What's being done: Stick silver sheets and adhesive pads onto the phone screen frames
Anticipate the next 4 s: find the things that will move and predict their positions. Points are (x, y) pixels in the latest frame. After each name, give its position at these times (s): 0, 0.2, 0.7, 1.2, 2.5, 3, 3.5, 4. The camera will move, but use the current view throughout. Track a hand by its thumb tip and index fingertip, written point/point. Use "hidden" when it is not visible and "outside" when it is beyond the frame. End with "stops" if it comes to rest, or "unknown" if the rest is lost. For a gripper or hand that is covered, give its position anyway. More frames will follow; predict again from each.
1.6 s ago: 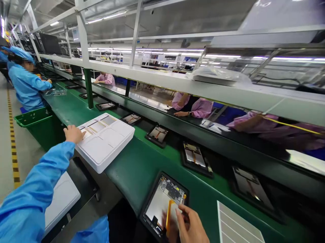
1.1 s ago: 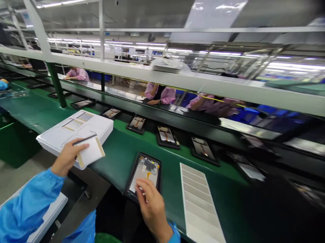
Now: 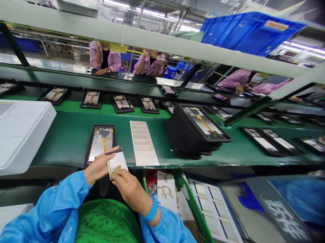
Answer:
silver sheet with black edge: (117, 165) (118, 165) (132, 188) (120, 173) (102, 146) (103, 146) (102, 147) (102, 150)
left hand: (118, 154)/(120, 147) (119, 154)/(121, 148) (129, 163)/(139, 171) (117, 159)/(123, 156) (101, 142)/(99, 137) (102, 142)/(100, 137) (100, 144)/(99, 137) (98, 144)/(92, 136)
right hand: (116, 180)/(110, 178) (119, 182)/(114, 182) (169, 185)/(168, 185) (120, 189)/(120, 169) (123, 131)/(121, 132) (115, 143)/(113, 143) (109, 154)/(107, 148) (111, 155)/(113, 144)

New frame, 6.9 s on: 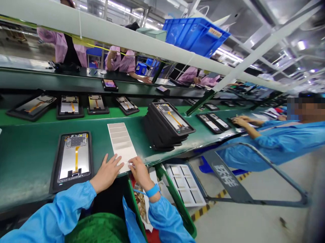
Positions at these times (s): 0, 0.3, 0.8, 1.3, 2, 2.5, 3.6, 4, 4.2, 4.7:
silver sheet with black edge: hidden hidden hidden hidden hidden outside outside (57, 190) (65, 205) (86, 185)
small gray adhesive pad: hidden (130, 166) (127, 161) (75, 145) (70, 146) hidden hidden hidden hidden hidden
left hand: (117, 170)/(125, 165) (117, 170)/(125, 164) (119, 170)/(125, 163) (64, 166)/(74, 159) (70, 154)/(74, 147) (72, 156)/(76, 147) outside (59, 179)/(63, 174) (71, 193)/(76, 187) (85, 177)/(89, 170)
right hand: (131, 166)/(129, 163) (132, 167)/(127, 162) (129, 159)/(130, 160) (76, 143)/(78, 140) (77, 142)/(75, 140) (77, 138)/(79, 138) (57, 182)/(48, 181) (82, 189)/(80, 192) (97, 173)/(95, 176) (84, 210)/(79, 210)

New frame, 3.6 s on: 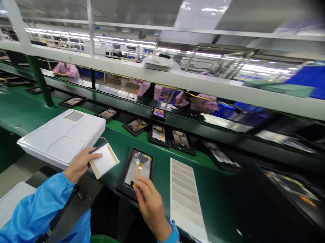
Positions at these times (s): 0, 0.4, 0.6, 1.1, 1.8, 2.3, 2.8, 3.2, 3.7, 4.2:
silver sheet with black edge: (104, 160) (134, 194) (139, 214) (151, 211) outside outside (135, 200) (119, 177) (140, 171) (143, 172)
left hand: (103, 154)/(103, 151) (137, 185)/(136, 183) (143, 206)/(144, 204) (150, 201)/(151, 196) (166, 215)/(170, 225) (177, 229)/(173, 218) (126, 190)/(126, 183) (116, 169)/(115, 165) (139, 166)/(138, 162) (140, 167)/(139, 163)
right hand: (138, 187)/(134, 181) (149, 211)/(145, 212) (165, 207)/(161, 208) (147, 236)/(141, 229) outside outside/(171, 236) (142, 205)/(140, 191) (139, 175)/(137, 172) (154, 166)/(153, 163) (155, 174)/(152, 170)

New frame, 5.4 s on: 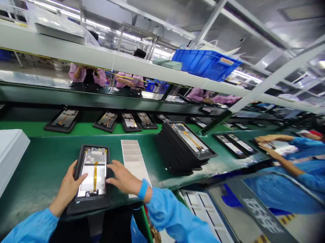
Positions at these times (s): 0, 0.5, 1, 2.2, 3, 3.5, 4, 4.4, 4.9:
black screen frame with orange cable: (92, 177) (78, 137) (67, 107) (49, 121) stops
black screen frame with orange cable: hidden (147, 117) (148, 115) (84, 175) stops
silver sheet with black edge: (93, 178) hidden hidden (49, 121) stops
small gray adhesive pad: hidden hidden hidden hidden (138, 190) (89, 162) (84, 160) (87, 159) (88, 156)
right hand: (109, 180)/(108, 165) (146, 125)/(148, 124) (148, 117)/(151, 117) (138, 186)/(136, 185) (140, 189)/(138, 191) (90, 159)/(92, 156) (87, 157)/(87, 156) (90, 153)/(90, 152) (90, 151)/(90, 151)

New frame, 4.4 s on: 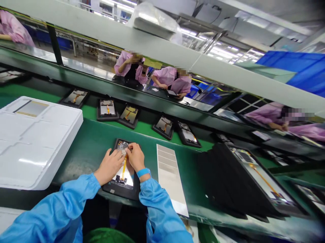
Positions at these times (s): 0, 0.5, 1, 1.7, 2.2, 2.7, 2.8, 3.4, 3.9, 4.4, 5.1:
silver sheet with black edge: (31, 108) (31, 108) (64, 134) (114, 174) (128, 201) (134, 192) (136, 193) (147, 215) (131, 211) (98, 183) (121, 168)
left hand: (122, 161)/(124, 157) (112, 160)/(112, 157) unknown
right hand: (128, 149)/(128, 147) (128, 147)/(128, 146) (139, 170)/(137, 166) (138, 201)/(131, 197) (186, 201)/(180, 199) (142, 233)/(136, 230) (141, 231)/(136, 232) outside (147, 228)/(141, 207) (123, 166)/(120, 164) (136, 154)/(134, 150)

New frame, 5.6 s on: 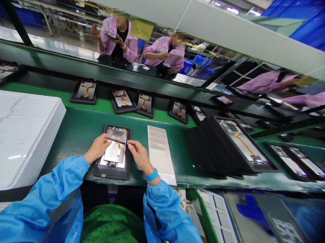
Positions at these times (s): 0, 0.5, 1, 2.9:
left hand: (113, 143)/(111, 140) (110, 143)/(110, 141) (110, 146)/(102, 134) (166, 117)/(161, 118)
right hand: (130, 145)/(127, 142) (122, 158)/(119, 152) (121, 160)/(122, 151) (159, 136)/(158, 136)

